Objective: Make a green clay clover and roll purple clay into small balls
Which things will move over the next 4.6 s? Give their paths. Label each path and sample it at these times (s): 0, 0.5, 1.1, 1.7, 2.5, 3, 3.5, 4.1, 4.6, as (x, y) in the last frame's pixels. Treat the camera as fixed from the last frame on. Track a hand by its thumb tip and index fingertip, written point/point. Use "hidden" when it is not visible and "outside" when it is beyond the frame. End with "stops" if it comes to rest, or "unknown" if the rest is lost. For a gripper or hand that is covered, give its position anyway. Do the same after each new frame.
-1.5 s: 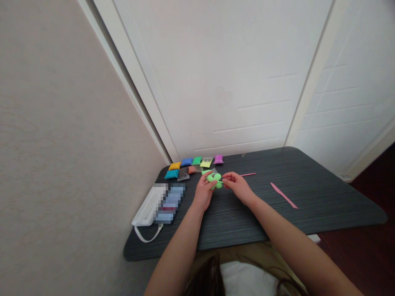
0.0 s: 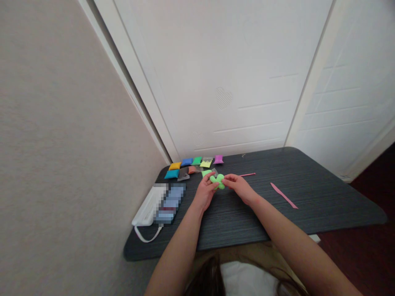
green clay clover: (218, 181) (216, 178) (215, 181) (215, 181) (215, 181) (213, 180) (211, 180) stops
left hand: (219, 183)/(215, 172) (212, 178)/(213, 175) (217, 181)/(215, 176) (218, 181)/(217, 176) (218, 182)/(216, 176) (216, 181)/(214, 176) (214, 180)/(212, 176) stops

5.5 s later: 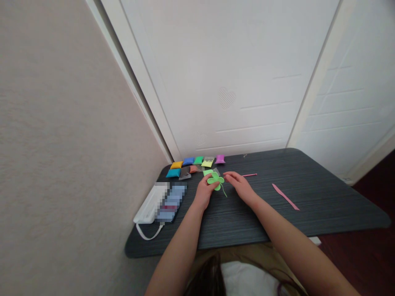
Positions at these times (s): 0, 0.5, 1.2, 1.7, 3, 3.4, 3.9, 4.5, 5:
green clay clover: (216, 181) (219, 180) (219, 181) (228, 172) (230, 171) (228, 172) (215, 174) (211, 173) (217, 175)
left hand: (219, 182)/(216, 174) (220, 182)/(217, 172) (218, 180)/(218, 175) (225, 185)/(227, 181) (226, 187)/(226, 181) (223, 182)/(224, 178) (216, 179)/(217, 178) (211, 177)/(212, 178) (217, 180)/(218, 178)
right hand: (228, 177)/(224, 175) (224, 181)/(222, 182) (223, 182)/(223, 184) (230, 175)/(230, 177) (232, 173)/(230, 175) (231, 174)/(231, 175) (228, 176)/(224, 178) (222, 187)/(221, 182) (221, 185)/(221, 177)

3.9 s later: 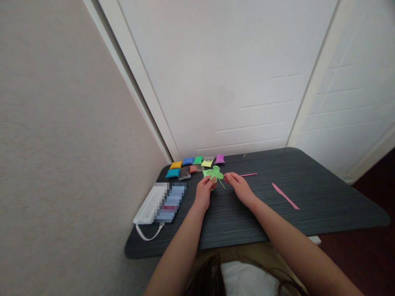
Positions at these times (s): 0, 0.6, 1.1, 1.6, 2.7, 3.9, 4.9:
green clay clover: (215, 173) (211, 173) (217, 175) (226, 177) stops
left hand: (216, 179)/(216, 178) (211, 177)/(211, 178) (217, 179)/(218, 178) (218, 180)/(222, 179) (224, 184)/(225, 181) (223, 184)/(224, 183) (222, 183)/(224, 184)
right hand: (228, 176)/(223, 178) (221, 187)/(221, 182) (221, 185)/(221, 177) (228, 176)/(225, 178) (227, 177)/(225, 179) (226, 180)/(226, 183) (225, 180)/(226, 183)

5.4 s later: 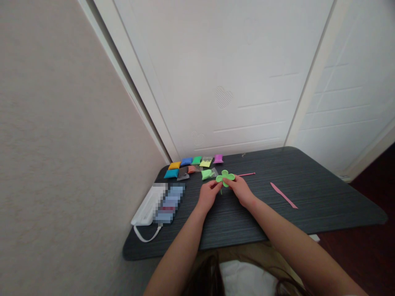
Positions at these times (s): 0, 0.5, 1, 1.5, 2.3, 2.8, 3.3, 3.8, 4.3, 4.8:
left hand: (222, 183)/(224, 183) (223, 184)/(226, 185) (224, 185)/(226, 185) (225, 186)/(227, 185) (225, 187)/(226, 192) (227, 188)/(227, 191) (227, 189)/(227, 190) (226, 190)/(226, 187) (227, 192)/(226, 186) (224, 185)/(221, 177)

